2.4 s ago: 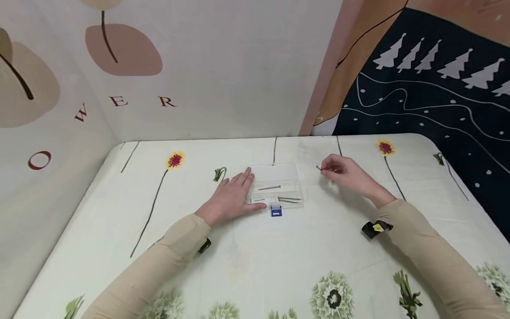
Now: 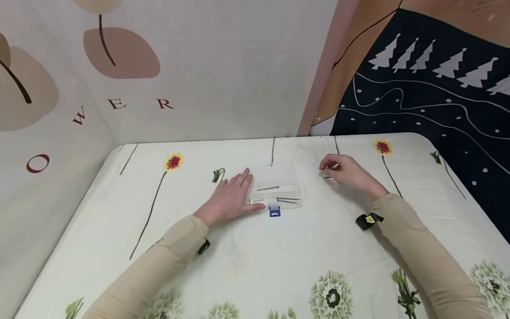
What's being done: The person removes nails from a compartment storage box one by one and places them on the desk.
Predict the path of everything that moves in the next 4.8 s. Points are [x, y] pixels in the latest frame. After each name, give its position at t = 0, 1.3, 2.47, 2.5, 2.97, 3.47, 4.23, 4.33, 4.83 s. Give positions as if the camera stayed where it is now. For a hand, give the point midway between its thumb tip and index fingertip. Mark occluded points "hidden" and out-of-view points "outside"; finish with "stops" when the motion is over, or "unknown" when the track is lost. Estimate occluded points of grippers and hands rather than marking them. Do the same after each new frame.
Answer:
long steel nail: [269, 188] [269, 188] [269, 193] [269, 193] [270, 193] [273, 192] [283, 191] [285, 190] [301, 185]
right hand: [316, 170] [279, 188] [274, 196] [274, 197] [274, 196] [276, 194] [286, 190] [287, 189] [303, 184]

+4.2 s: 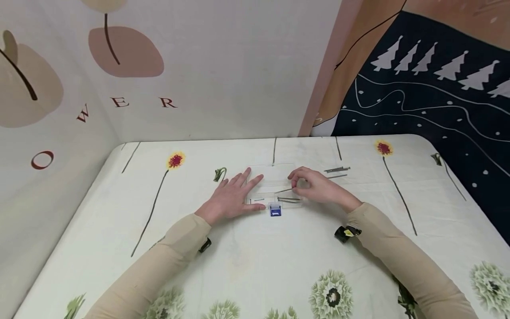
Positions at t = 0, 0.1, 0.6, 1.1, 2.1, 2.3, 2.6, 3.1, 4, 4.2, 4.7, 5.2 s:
long steel nail: [284, 191] [287, 190] [302, 185] [320, 179] [337, 174] [339, 173] [341, 173] [340, 173] hidden hidden [343, 172] [343, 172]
right hand: [287, 190] [289, 189] [304, 184] [323, 176] [340, 169] [341, 168] [345, 167] [342, 167] [320, 172] [313, 174] [299, 184] [289, 197]

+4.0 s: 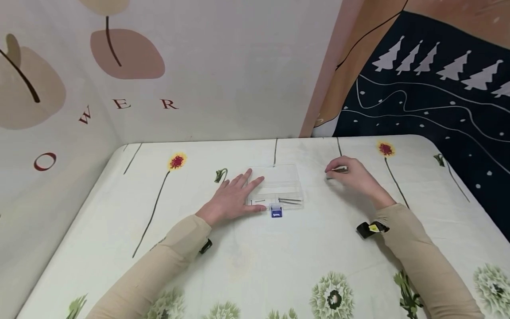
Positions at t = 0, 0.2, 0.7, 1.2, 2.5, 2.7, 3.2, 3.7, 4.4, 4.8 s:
long steel nail: [290, 199] [290, 199] [290, 199] [290, 199] hidden hidden [285, 204] [286, 203] [300, 190] [314, 185]
right hand: [321, 173] [314, 175] [300, 185] [290, 198] [283, 206] [284, 207] [284, 206] [283, 203] [296, 189] [310, 185]

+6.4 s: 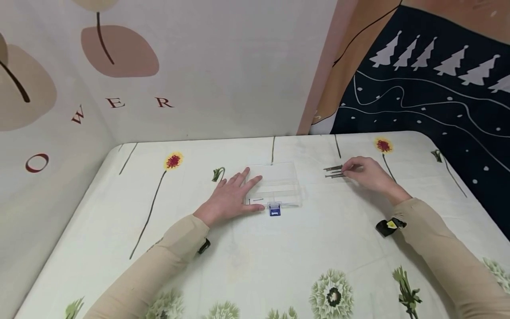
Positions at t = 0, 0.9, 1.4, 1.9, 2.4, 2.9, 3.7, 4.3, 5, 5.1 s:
right hand: [337, 172] [307, 187] [291, 194] [277, 200] [275, 203] stops

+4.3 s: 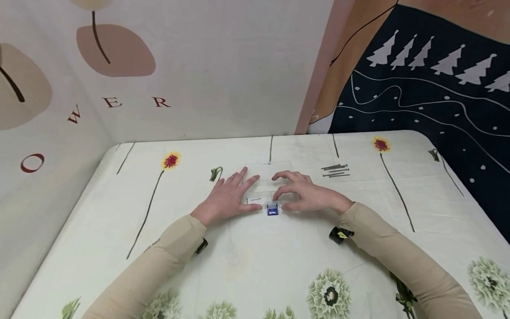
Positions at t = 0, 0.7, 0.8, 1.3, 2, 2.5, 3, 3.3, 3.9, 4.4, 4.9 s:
long steel nail: hidden [282, 204] [282, 203] [291, 194] [299, 191] [305, 188] [321, 184] [334, 178] [345, 170] [352, 171] [351, 174]
right hand: [272, 206] [272, 206] [272, 205] [281, 190] [293, 184] [306, 183] [324, 178] [336, 173] [348, 165] [355, 167] [354, 169]

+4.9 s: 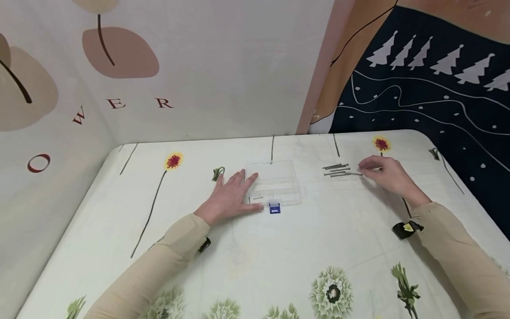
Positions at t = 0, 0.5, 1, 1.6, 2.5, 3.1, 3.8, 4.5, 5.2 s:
right hand: [355, 168] [348, 170] [320, 176] [280, 188] [249, 203] [247, 207] [254, 209] [257, 208] [259, 205]

